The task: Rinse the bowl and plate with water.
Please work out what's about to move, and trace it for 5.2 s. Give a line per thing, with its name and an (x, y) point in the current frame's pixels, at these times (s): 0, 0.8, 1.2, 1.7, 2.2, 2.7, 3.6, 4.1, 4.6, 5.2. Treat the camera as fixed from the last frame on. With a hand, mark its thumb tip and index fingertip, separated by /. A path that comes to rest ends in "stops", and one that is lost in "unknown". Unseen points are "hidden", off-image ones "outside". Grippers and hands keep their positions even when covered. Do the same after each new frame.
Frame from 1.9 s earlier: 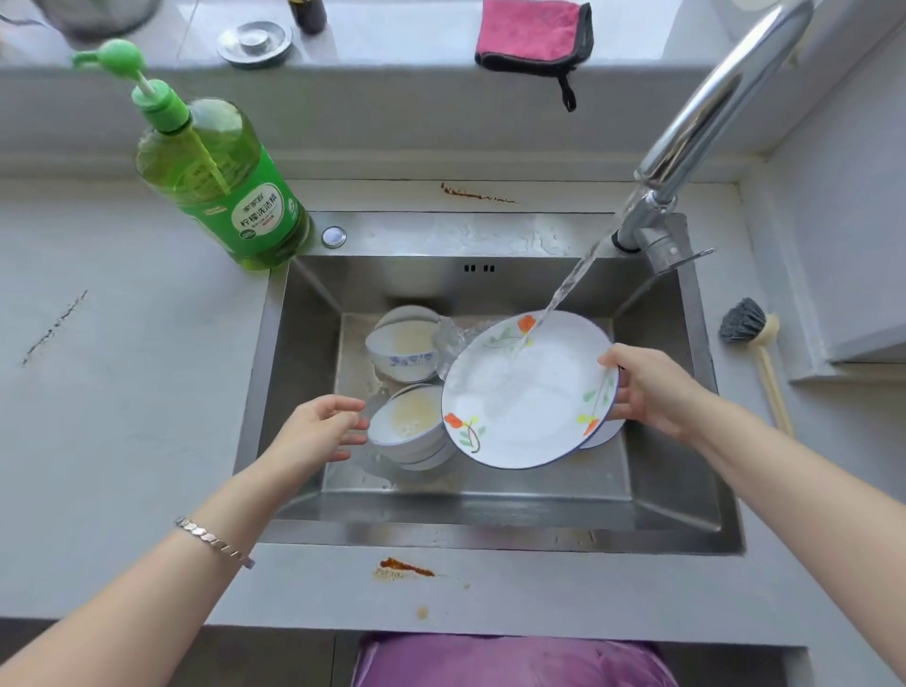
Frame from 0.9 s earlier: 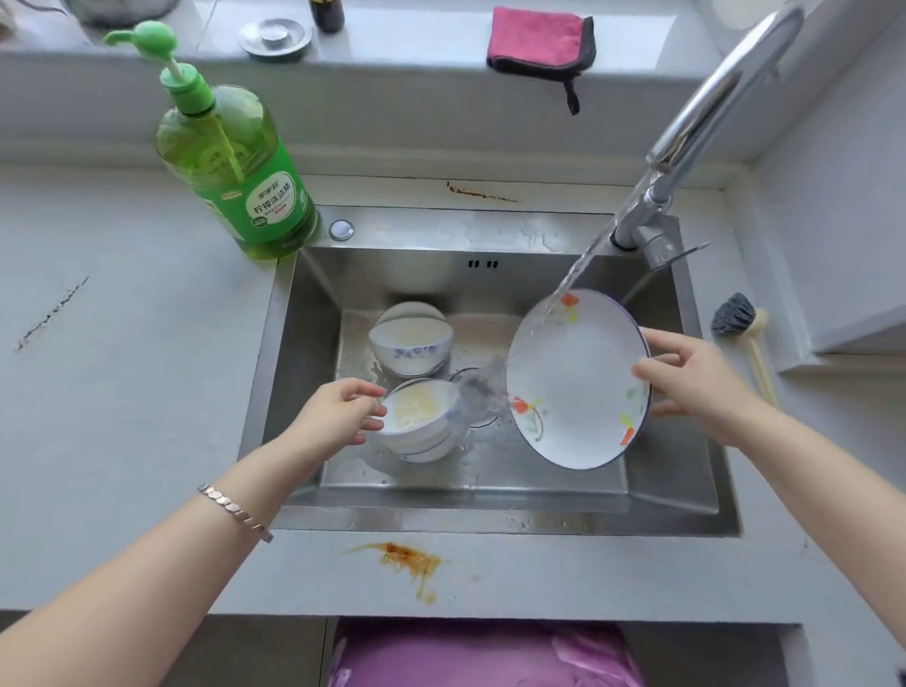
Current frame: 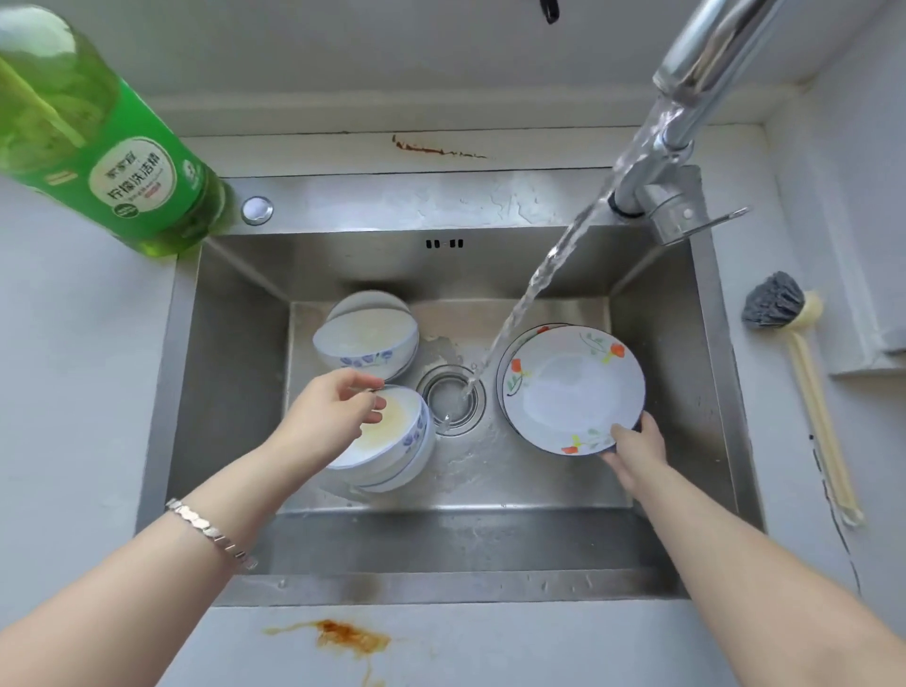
white bowl with blue flowers: (377, 431) (377, 431) (376, 429) (393, 387) (497, 353) (449, 333) (403, 349) (464, 306) (464, 367) (440, 359)
left hand: (366, 395)/(385, 382) (289, 429)/(310, 413) (240, 483)/(257, 470) (329, 420)/(320, 379) (429, 374)/(421, 319) (378, 340)/(389, 288) (360, 317)/(349, 259) (411, 282)/(412, 215) (410, 293)/(433, 320) (353, 266)/(380, 322)
right hand: (610, 431)/(624, 408) (409, 436)/(429, 436) (393, 454)/(422, 418) (432, 441)/(433, 369) (430, 395)/(412, 352) (410, 382)/(385, 356) (436, 442)/(393, 348) (484, 412)/(444, 343) (501, 309)/(440, 312) (457, 312)/(477, 342)

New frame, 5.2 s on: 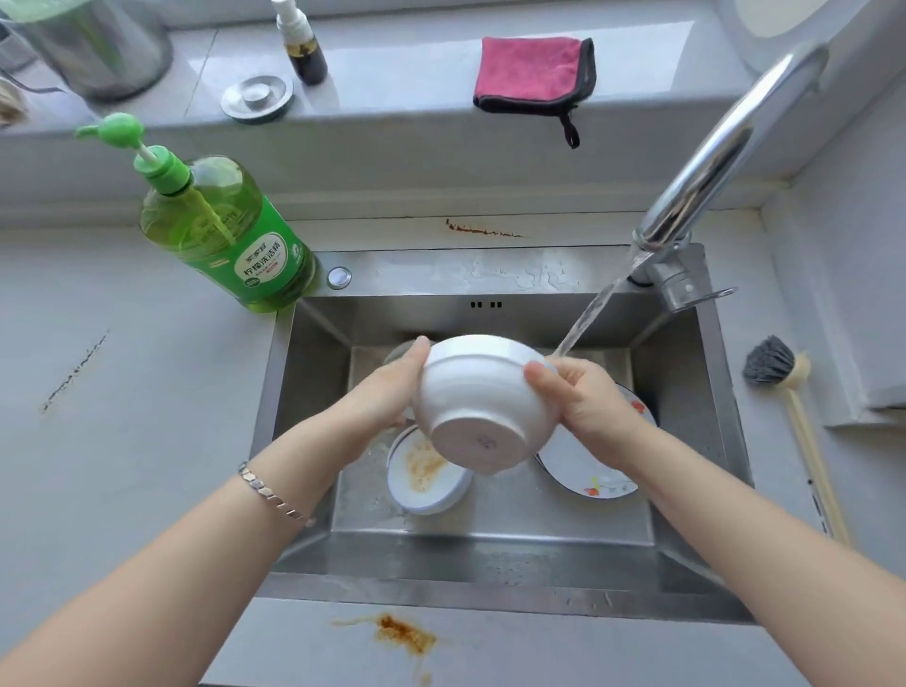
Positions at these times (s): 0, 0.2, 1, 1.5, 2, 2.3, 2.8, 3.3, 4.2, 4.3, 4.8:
white bowl with blue flowers: (486, 402) (519, 384) (519, 362) (603, 384) (479, 393) (535, 389) (560, 425) (542, 451) (604, 425) (598, 429) (602, 444)
left hand: (425, 333)/(439, 372) (475, 330)/(484, 378) (457, 296)/(487, 336) (574, 355)/(575, 357) (452, 394)/(441, 380) (512, 386)/(495, 370) (494, 452)/(502, 388) (412, 469)/(422, 460) (434, 499)/(443, 491) (428, 497)/(437, 489) (394, 478)/(405, 470)
right hand: (504, 372)/(516, 392) (554, 304)/(531, 331) (544, 304)/(532, 302) (648, 370)/(624, 351) (491, 377)/(512, 329) (559, 372)/(558, 356) (583, 447)/(583, 428) (557, 484)/(554, 470) (619, 507)/(612, 496) (615, 519)/(607, 502) (539, 490)/(537, 486)

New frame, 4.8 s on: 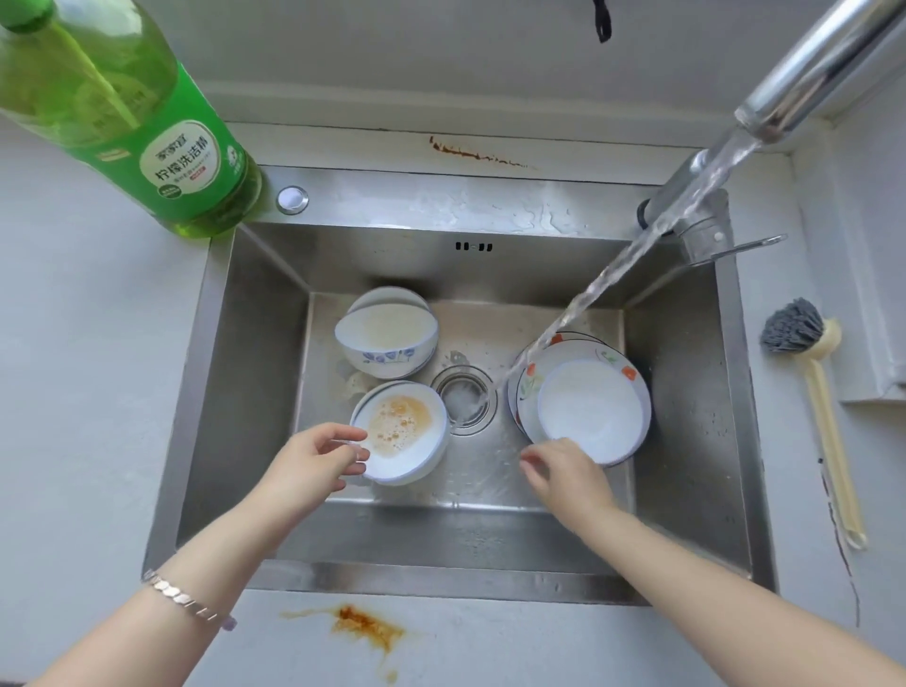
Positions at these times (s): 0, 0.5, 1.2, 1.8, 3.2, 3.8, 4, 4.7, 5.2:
white bowl with blue flowers: (401, 432) (385, 434) (363, 413) (449, 396) (457, 415) (585, 351) (605, 365) (479, 309) (620, 341)
left hand: (356, 449)/(370, 440) (302, 477)/(313, 469) (345, 405)/(329, 337) (418, 371)/(391, 303) (358, 335)/(379, 388) (557, 331)/(532, 314) (590, 337)/(554, 312) (429, 275)/(441, 283) (550, 299)/(545, 313)
right hand: (522, 462)/(519, 457) (432, 463)/(430, 434) (484, 440)/(495, 406) (513, 472)/(480, 374) (494, 422)/(501, 419) (633, 315)/(598, 316) (640, 366)/(626, 340) (506, 290)/(508, 288) (632, 382)/(684, 303)

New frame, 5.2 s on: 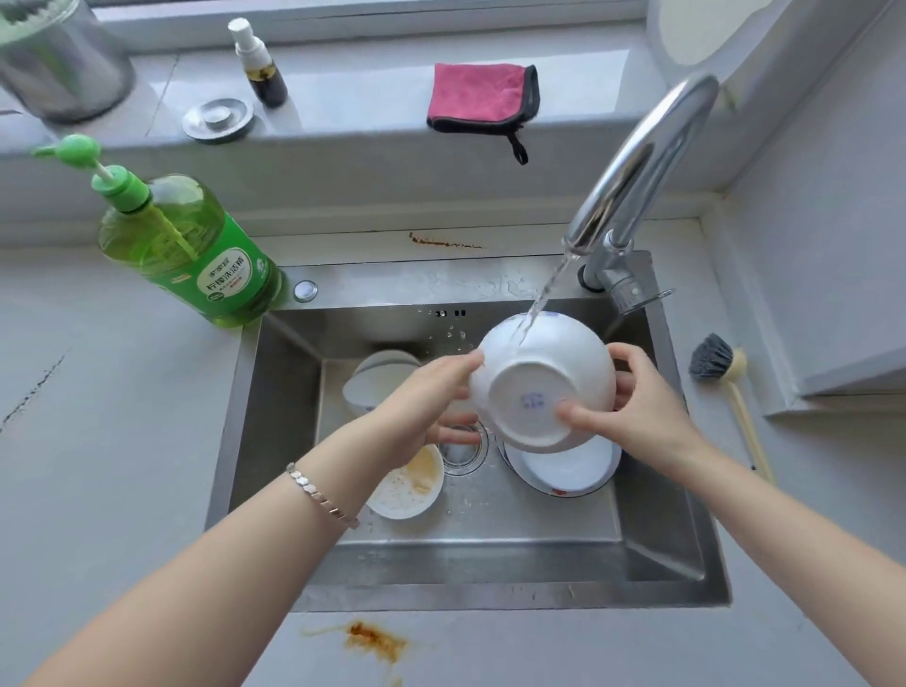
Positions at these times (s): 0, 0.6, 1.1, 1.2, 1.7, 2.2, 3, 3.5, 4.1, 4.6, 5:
white bowl with blue flowers: (544, 381) (480, 424) (520, 423) (513, 418) (511, 444) (592, 449) (563, 442) stops
white bowl with thin black line pattern: (406, 480) (406, 480) (406, 480) (406, 480) (406, 480) (406, 480) (406, 480) (384, 470) (326, 465) (288, 494) (375, 468)
left hand: (488, 355)/(491, 365) (437, 436)/(426, 377) (400, 425)/(402, 400) (378, 446)/(385, 431) (384, 486)/(392, 472) (408, 482)/(416, 472) (374, 488)/(382, 479) (315, 502)/(322, 494) (331, 477)/(327, 460) (312, 485)/(283, 429) (357, 439)/(345, 413)
right hand: (553, 410)/(590, 349) (548, 437)/(525, 394) (548, 434)/(551, 398) (542, 416)/(548, 388) (507, 470)/(508, 407) (622, 458)/(633, 449) (519, 484)/(528, 468) (428, 485)/(429, 478) (412, 484)/(394, 477) (477, 489)/(467, 488) (497, 491)/(472, 435)

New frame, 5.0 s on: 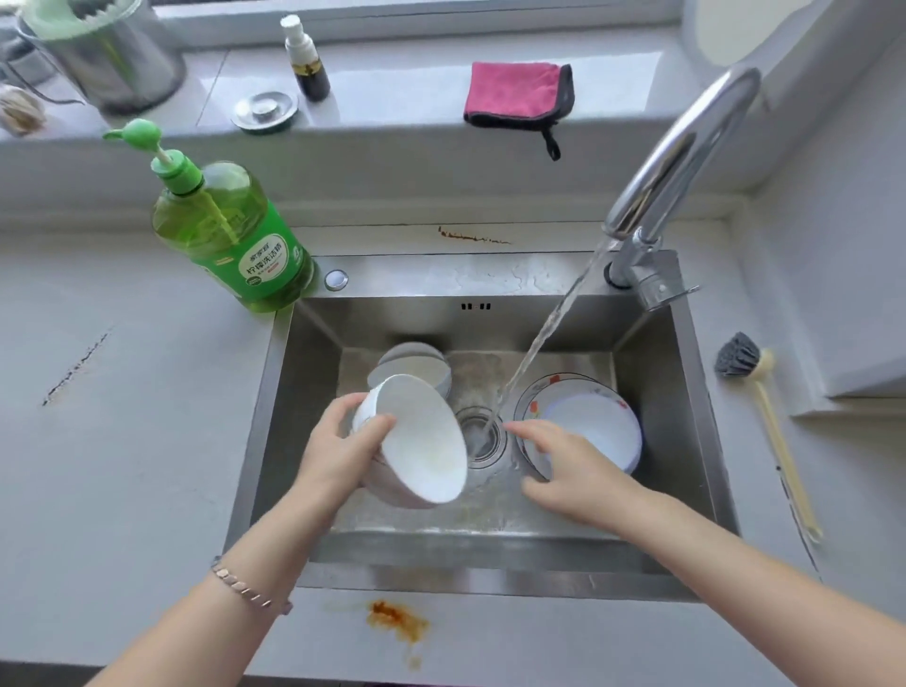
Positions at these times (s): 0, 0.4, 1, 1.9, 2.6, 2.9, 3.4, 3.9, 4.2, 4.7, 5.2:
white bowl with thin black line pattern: (412, 441) (507, 379) (485, 363) (541, 372) (488, 357) (523, 343) (523, 366) (496, 387) (497, 388) (468, 394) (490, 464)
left hand: (393, 415)/(379, 392) (469, 350)/(485, 333) (448, 327)/(456, 322) (519, 370)/(510, 368) (407, 386)/(413, 382) (400, 414)/(410, 411) (443, 337)/(475, 386) (456, 371)/(480, 329) (458, 364)/(494, 332) (422, 397)/(441, 352) (352, 465)/(368, 456)
right hand: (525, 474)/(500, 420) (572, 472)/(501, 446) (524, 482)/(490, 426) (578, 347)/(563, 352) (511, 362)/(523, 336) (547, 346)/(558, 337) (542, 412)/(562, 334) (546, 462)/(506, 405) (533, 431)/(450, 377) (517, 410)/(516, 386) (485, 448)/(499, 402)

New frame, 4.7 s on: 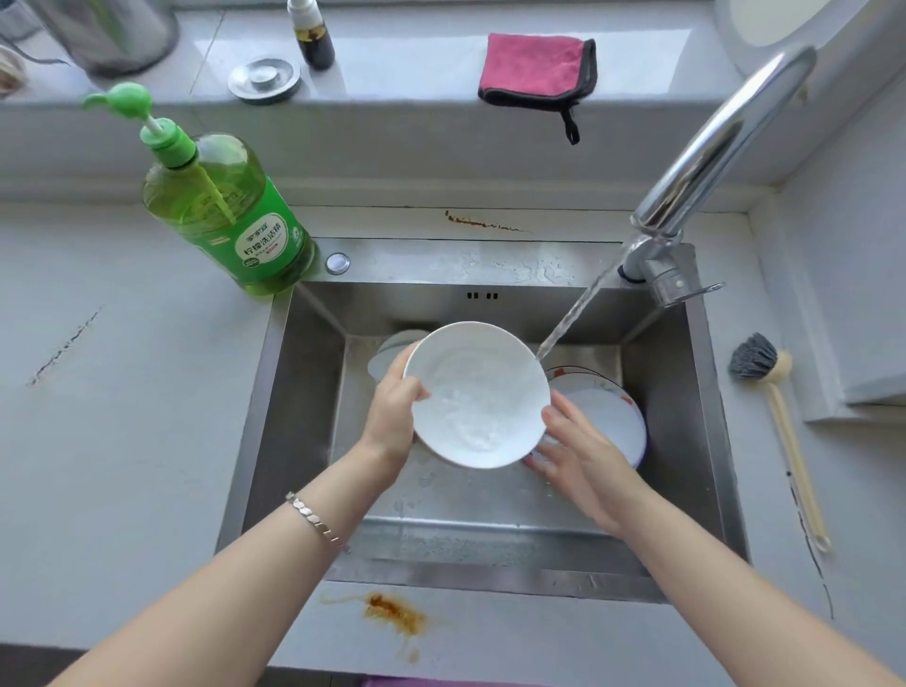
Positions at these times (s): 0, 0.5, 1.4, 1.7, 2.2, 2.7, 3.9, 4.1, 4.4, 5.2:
white bowl with thin black line pattern: (476, 394) (493, 464) (374, 466) (364, 473) stops
white bowl with blue flowers: (388, 363) (388, 363) (388, 363) (388, 363) (388, 363) (400, 370) (508, 388) (499, 373) (444, 357) (499, 402)
left hand: (426, 395)/(447, 347) (350, 460)/(367, 450) (294, 457)/(312, 449) (306, 463)/(319, 453) (310, 469)/(327, 460) (338, 449)/(347, 438) (460, 383)/(471, 366) (445, 377)/(468, 371) (424, 326)/(411, 318) (460, 366)/(473, 359)
right hand: (525, 411)/(523, 384) (488, 446)/(504, 398) (411, 471)/(414, 444) (398, 454)/(417, 440) (415, 386)/(418, 397) (423, 396)/(435, 386) (509, 409)/(503, 395) (468, 400)/(447, 360) (504, 397)/(497, 398) (578, 460)/(504, 448)

